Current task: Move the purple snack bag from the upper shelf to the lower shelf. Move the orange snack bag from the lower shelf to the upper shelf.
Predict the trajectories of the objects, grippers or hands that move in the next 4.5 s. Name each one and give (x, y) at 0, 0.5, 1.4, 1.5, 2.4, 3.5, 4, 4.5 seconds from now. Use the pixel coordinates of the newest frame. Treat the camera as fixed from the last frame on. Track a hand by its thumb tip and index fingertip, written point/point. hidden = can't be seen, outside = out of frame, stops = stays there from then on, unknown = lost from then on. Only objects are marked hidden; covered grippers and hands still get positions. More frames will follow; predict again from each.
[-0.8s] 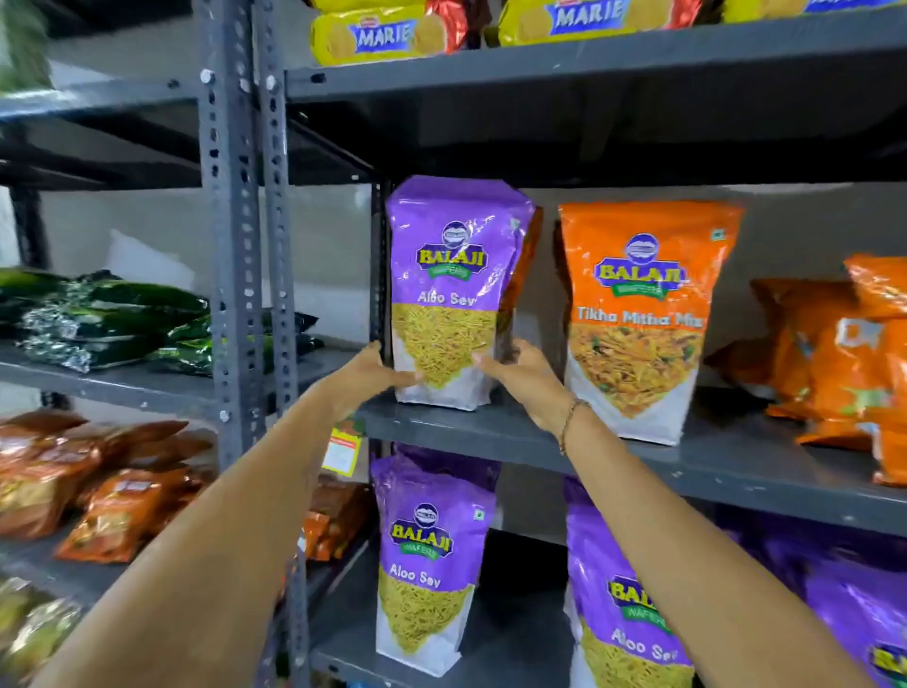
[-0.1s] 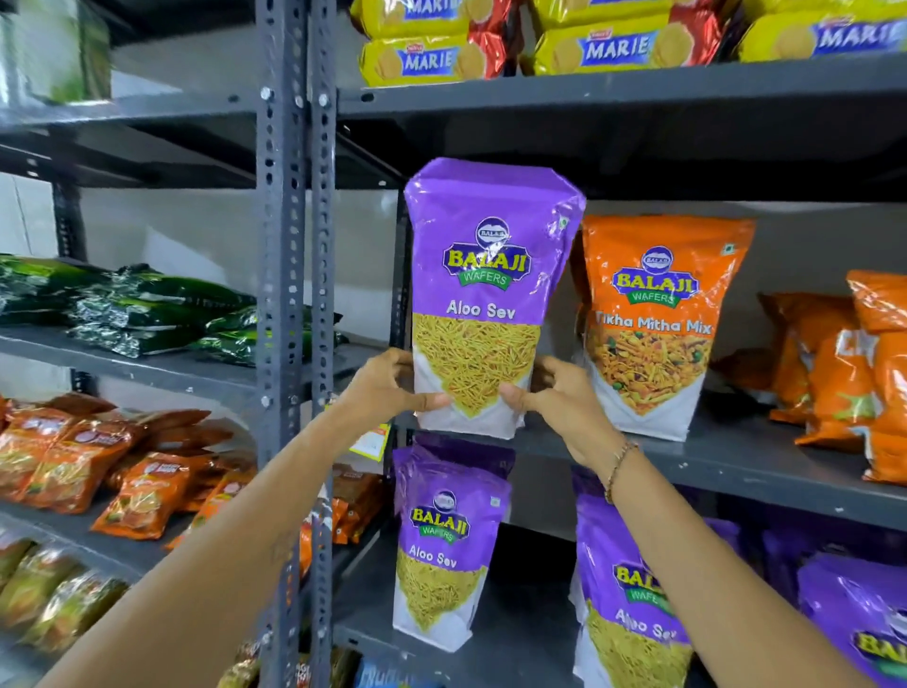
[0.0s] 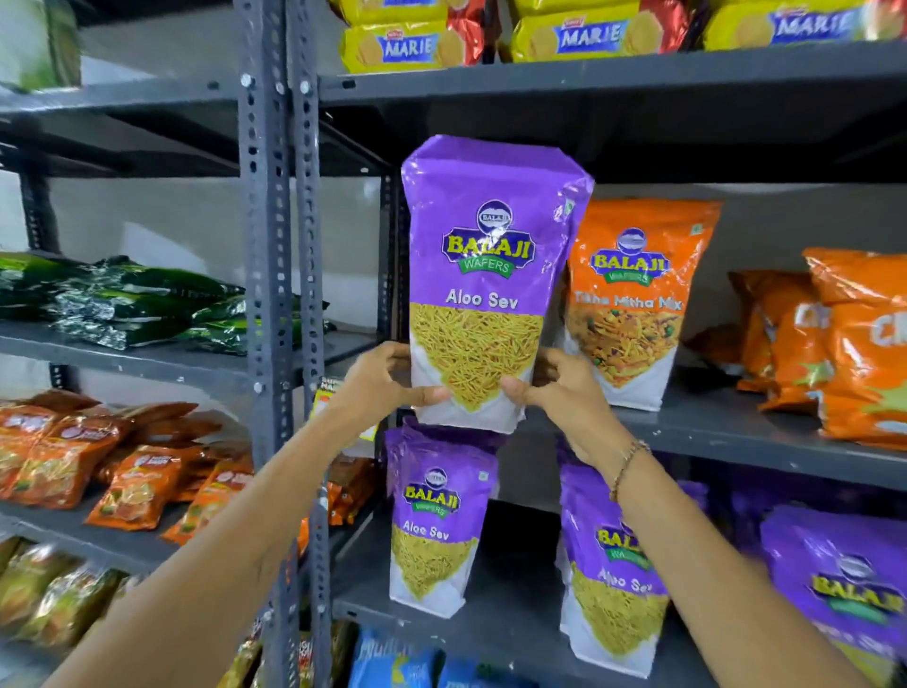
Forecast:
purple Aloo Sev snack bag: (486, 288) (659, 498) outside outside outside outside stops
left hand: (447, 399)/(425, 361) (615, 663)/(596, 581) outside outside outside outside outside outside
right hand: (499, 383)/(506, 357) (689, 659)/(701, 599) outside outside outside outside outside outside

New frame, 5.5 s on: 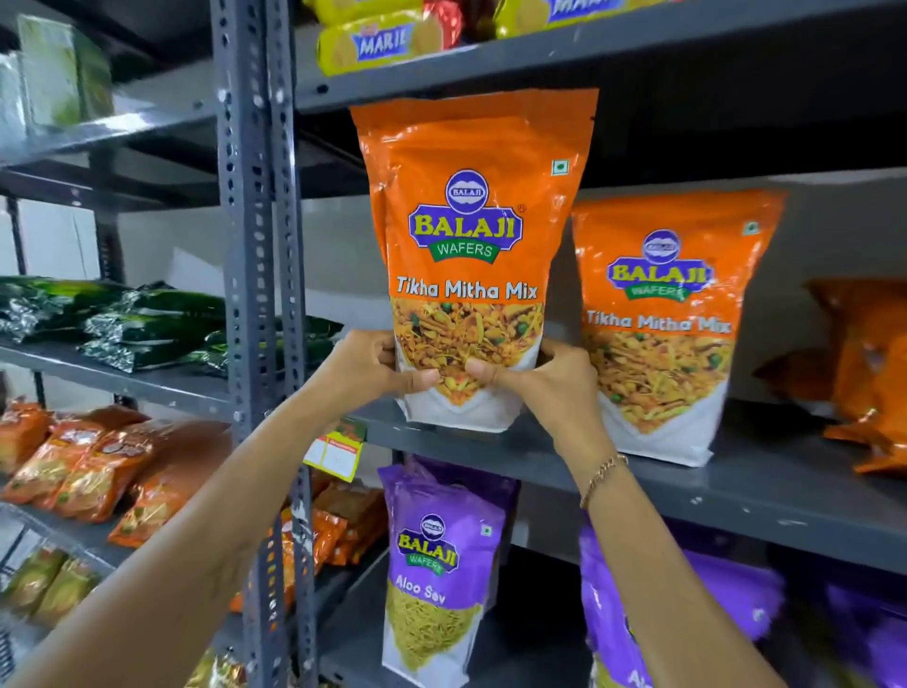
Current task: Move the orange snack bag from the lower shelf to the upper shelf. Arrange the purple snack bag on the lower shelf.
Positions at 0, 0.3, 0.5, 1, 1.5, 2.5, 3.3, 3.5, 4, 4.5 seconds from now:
orange Tikha Mitha Mix snack bag: (469, 260) (459, 282) (460, 294) (458, 298) (445, 298) hidden hidden hidden hidden hidden
left hand: (441, 377)/(438, 356) (426, 371)/(427, 356) (426, 380)/(428, 364) (432, 381)/(423, 366) (402, 368)/(394, 338) outside outside outside outside outside
right hand: (468, 365)/(491, 349) (446, 362)/(472, 351) (446, 369)/(472, 361) (440, 362)/(484, 357) (458, 381)/(509, 352) outside outside outside outside outside

